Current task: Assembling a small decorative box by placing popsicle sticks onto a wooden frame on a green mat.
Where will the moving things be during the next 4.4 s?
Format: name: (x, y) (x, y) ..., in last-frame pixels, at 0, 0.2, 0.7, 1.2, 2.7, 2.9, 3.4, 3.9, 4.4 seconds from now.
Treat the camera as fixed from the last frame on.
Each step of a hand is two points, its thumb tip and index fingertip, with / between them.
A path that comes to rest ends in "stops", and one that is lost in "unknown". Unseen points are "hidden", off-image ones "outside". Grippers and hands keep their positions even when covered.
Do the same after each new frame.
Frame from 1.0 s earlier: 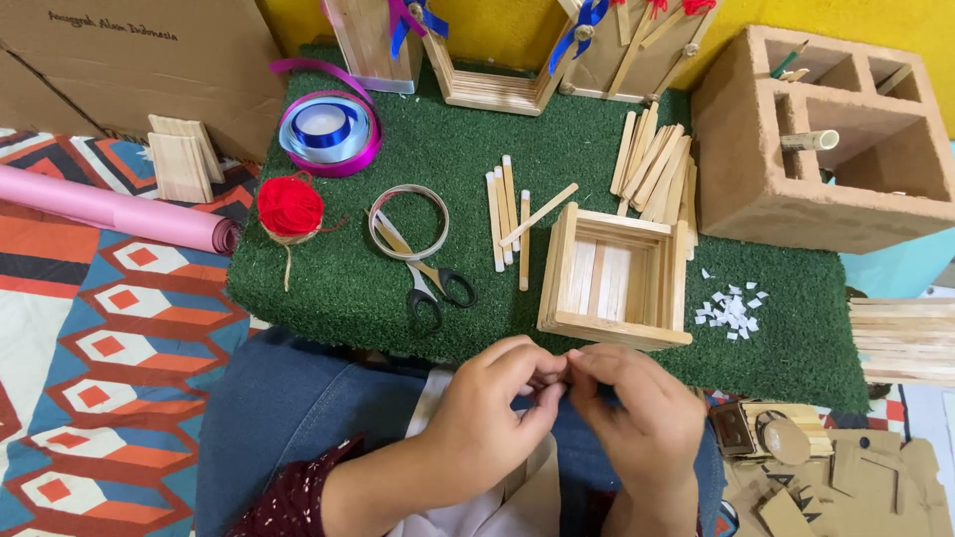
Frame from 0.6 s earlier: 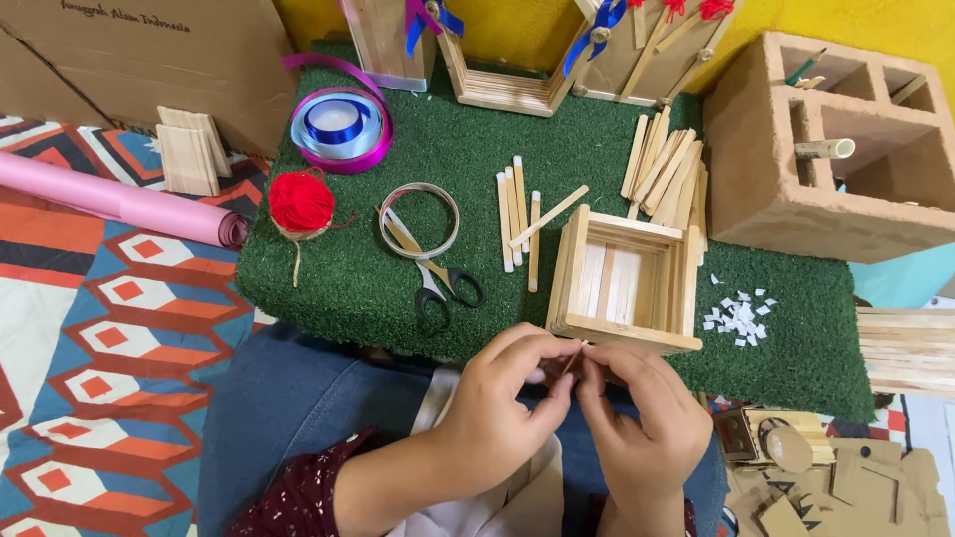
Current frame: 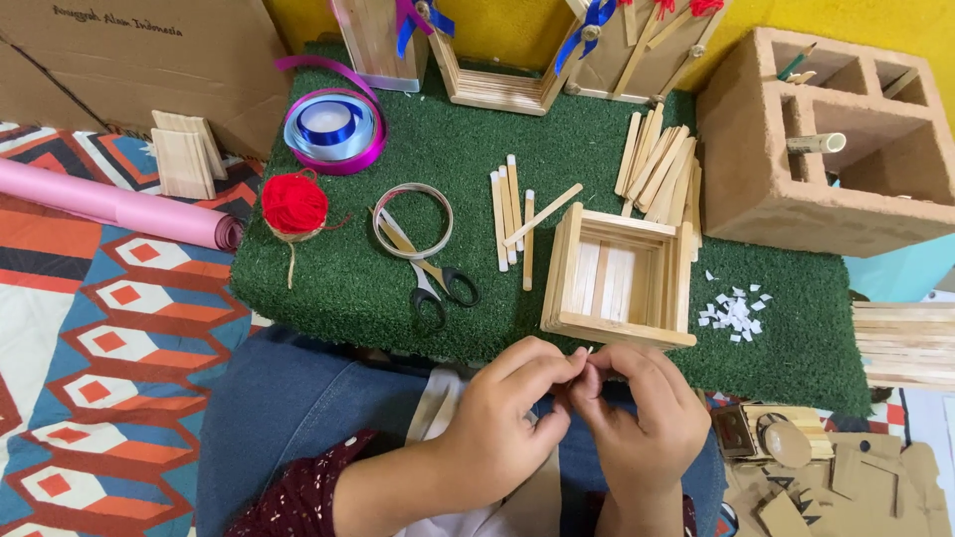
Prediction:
wooden popsicle stick with taped ends: (567, 357) (568, 355) (569, 349) (524, 333) (496, 360) (495, 358) (497, 358) (494, 361) (518, 392)
left hand: (564, 407)/(581, 372) (565, 410)/(583, 376) (561, 381)/(578, 337) (522, 322)/(512, 285) (555, 359)/(546, 362) (550, 356)/(544, 360) (551, 355)/(542, 361) (553, 359)/(552, 350) (561, 379)/(557, 372)
right hand: (581, 372)/(597, 357) (589, 375)/(600, 359) (715, 353)/(714, 339) (743, 350)/(749, 333) (560, 368)/(573, 346) (553, 373)/(569, 348) (556, 364)/(567, 345) (572, 365)/(582, 349) (567, 368)/(587, 351)

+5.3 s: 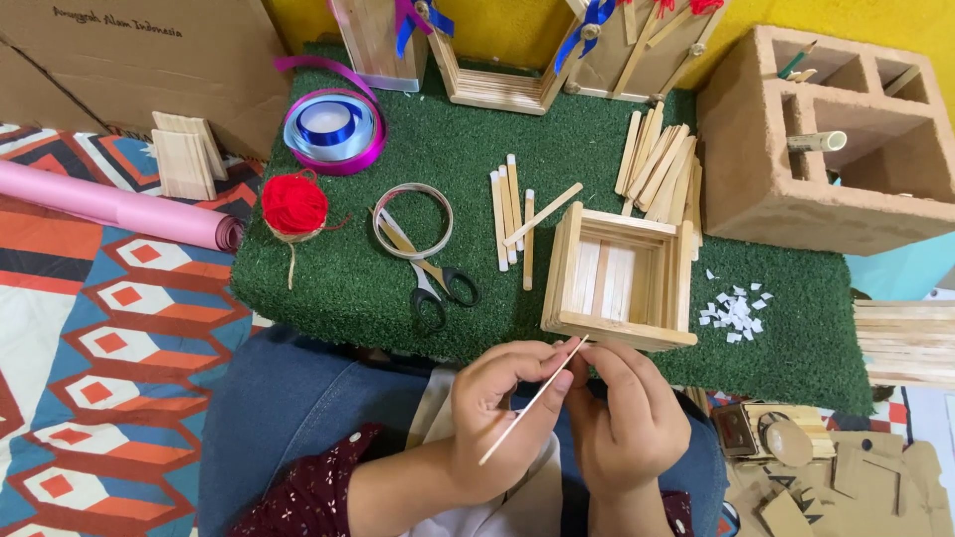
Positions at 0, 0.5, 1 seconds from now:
wooden popsicle stick with taped ends: (533, 400) (515, 377) (527, 392)
left hand: (568, 386)/(563, 378) (556, 368)/(552, 367) (562, 376)/(558, 375)

